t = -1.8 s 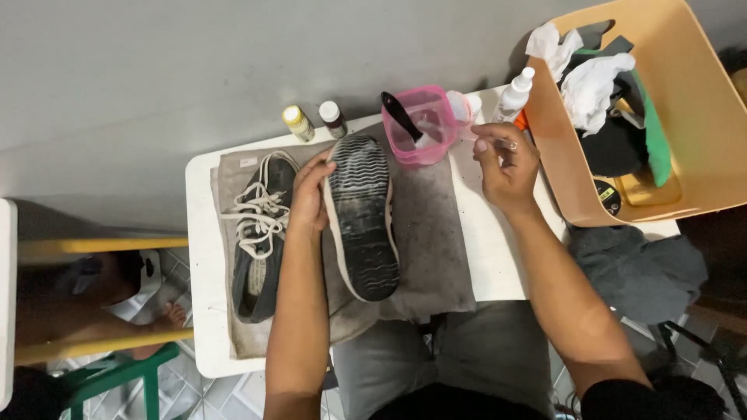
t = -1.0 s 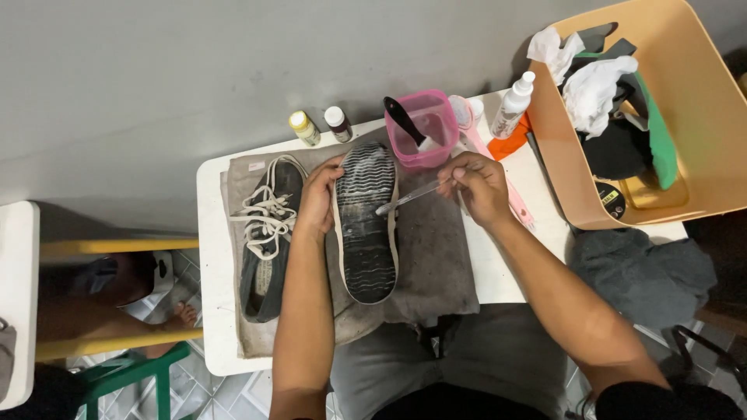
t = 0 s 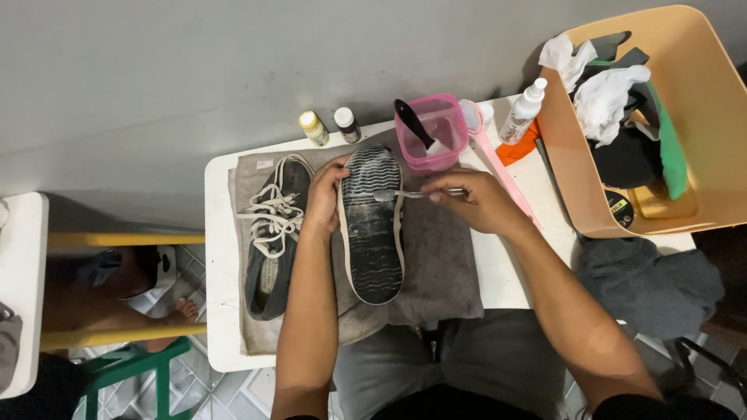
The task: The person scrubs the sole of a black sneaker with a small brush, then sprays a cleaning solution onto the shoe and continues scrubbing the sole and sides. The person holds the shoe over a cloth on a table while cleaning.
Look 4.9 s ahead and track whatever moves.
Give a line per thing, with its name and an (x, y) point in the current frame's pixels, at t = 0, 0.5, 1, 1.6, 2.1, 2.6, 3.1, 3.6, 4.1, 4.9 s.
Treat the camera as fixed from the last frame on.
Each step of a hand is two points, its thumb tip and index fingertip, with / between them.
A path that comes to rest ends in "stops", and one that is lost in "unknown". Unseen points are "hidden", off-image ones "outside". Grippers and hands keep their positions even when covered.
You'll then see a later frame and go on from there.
clear toothbrush: (420, 195) (419, 214) (418, 205) (418, 222) (419, 203) (425, 196) (420, 214) (412, 217) (407, 209) (394, 220)
right hand: (432, 196)/(424, 192) (434, 217)/(429, 214) (433, 205)/(429, 198) (434, 223)/(428, 221) (433, 205)/(430, 203) (439, 199)/(436, 197) (439, 215)/(438, 214) (428, 221)/(425, 220) (415, 214)/(413, 212) (402, 226)/(398, 223)

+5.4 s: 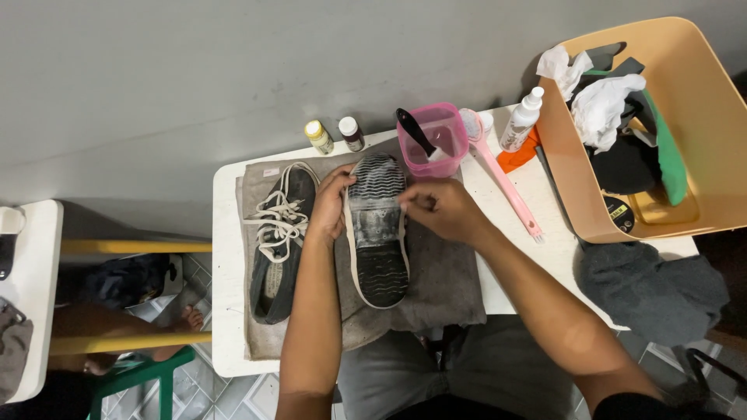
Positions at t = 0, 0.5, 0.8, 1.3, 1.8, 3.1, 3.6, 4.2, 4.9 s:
black sneaker with white side stripes: (377, 231) (375, 232) (370, 231) (367, 231) (369, 232) (367, 201) (369, 196) (374, 200) (379, 201)
clear toothbrush: (394, 203) (424, 202) (428, 204) (435, 186) (425, 207) (449, 136) (460, 180) (416, 212) (425, 228)
left hand: (348, 179)/(354, 166) (346, 180)/(352, 166) (343, 180)/(352, 166) (341, 181)/(353, 166) (342, 181)/(353, 167) (317, 169)/(322, 156) (324, 169)/(336, 158) (334, 185)/(338, 155) (340, 185)/(340, 155)
right hand: (404, 208)/(400, 207) (441, 204)/(437, 203) (441, 205)/(437, 203) (449, 192)/(445, 187) (442, 208)/(439, 205) (460, 140)/(459, 140) (475, 183)/(467, 167) (432, 211)/(433, 208) (434, 232)/(433, 231)

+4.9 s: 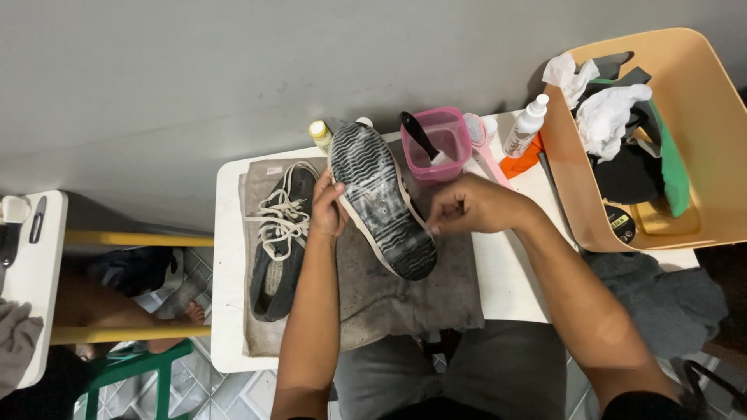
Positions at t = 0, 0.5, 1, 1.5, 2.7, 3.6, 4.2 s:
clear toothbrush: (425, 229) (425, 230) (431, 218) (440, 230) (440, 218) (445, 214) (435, 223)
right hand: (434, 233)/(433, 232) (436, 231)/(432, 231) (443, 217)/(443, 214) (456, 224)/(451, 223) (457, 216)/(455, 214) (468, 210)/(463, 207) (443, 222)/(439, 217)

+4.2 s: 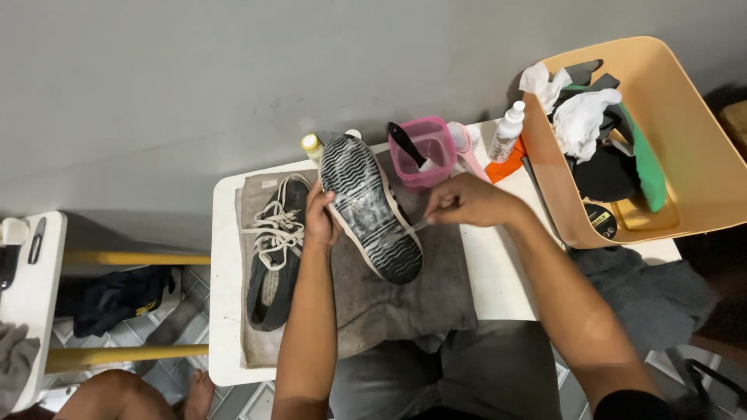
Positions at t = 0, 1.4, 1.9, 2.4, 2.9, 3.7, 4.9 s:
clear toothbrush: (424, 224) (458, 145) (471, 137) (478, 160) (431, 215) (440, 214) (445, 230)
right hand: (432, 223)/(428, 218) (462, 156)/(457, 141) (492, 133)/(480, 134) (508, 140)/(501, 147) (435, 213)/(442, 207) (441, 210)/(431, 212) (442, 221)/(437, 225)

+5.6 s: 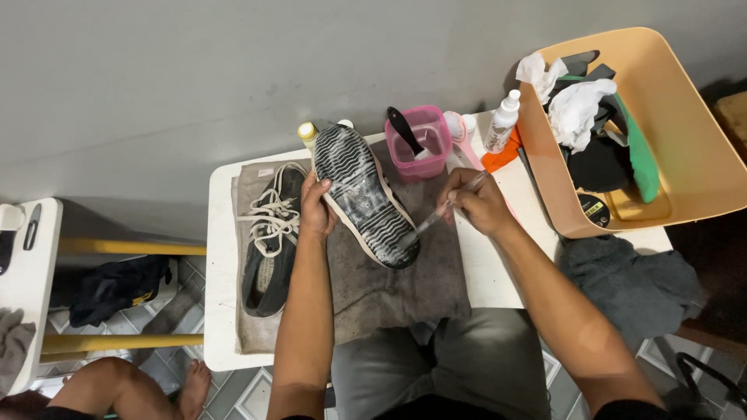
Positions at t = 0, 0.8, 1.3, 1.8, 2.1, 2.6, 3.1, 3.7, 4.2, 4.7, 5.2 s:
clear toothbrush: (444, 208) (452, 203) (448, 211) (449, 191) (476, 149) (445, 130) (443, 229) (426, 244) (425, 229) (434, 253) (442, 253)
right hand: (444, 198)/(439, 202) (457, 188)/(451, 192) (451, 197)/(446, 200) (459, 177)/(449, 177) (495, 151)/(483, 147) (440, 124)/(444, 131) (460, 215)/(449, 224) (430, 235)/(428, 250) (426, 219)/(422, 235) (442, 241)/(439, 255) (448, 241)/(443, 256)

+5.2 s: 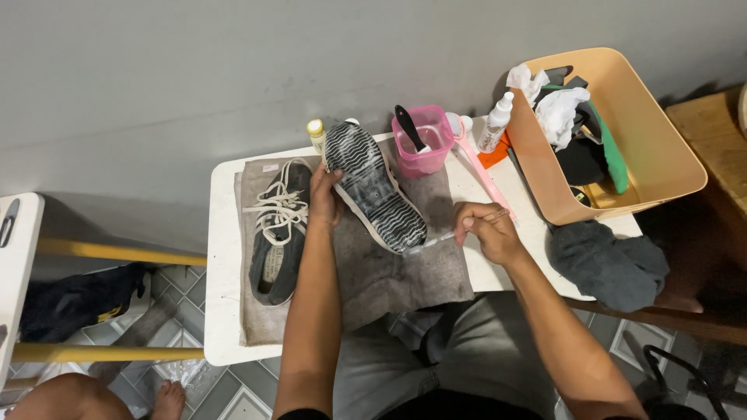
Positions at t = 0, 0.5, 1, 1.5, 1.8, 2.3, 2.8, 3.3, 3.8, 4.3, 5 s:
black sneaker with white side stripes: (372, 188) (372, 187) (373, 190) (367, 210) (370, 224) (369, 228) (370, 228) (371, 227) (370, 225) (373, 226) (378, 223)
clear toothbrush: (455, 232) (459, 223) (439, 128) (467, 146) (466, 152) (428, 245) (422, 239) (420, 243) (432, 207) stops
white spray bottle: (495, 123) (495, 123) (495, 123) (495, 123) (495, 123) (495, 123) (495, 123) (495, 123) (495, 123) (501, 119) (499, 253)
left hand: (340, 172)/(339, 149) (340, 171)/(339, 151) (336, 171)/(333, 149) (344, 144)/(357, 156) (372, 171)/(354, 165) (360, 178)/(361, 166) (359, 179)/(359, 167) (358, 176)/(360, 166) (361, 176)/(361, 165) (366, 189)/(364, 160) (372, 201)/(369, 150)
right hand: (461, 220)/(455, 236) (477, 209)/(468, 224) (436, 125)/(437, 128) (483, 135)/(468, 139) (490, 143)/(473, 147) (445, 231)/(431, 236) (430, 229)/(418, 236) (429, 234)/(420, 240) (465, 208)/(478, 189) (490, 117)/(512, 94) (511, 242)/(507, 212)

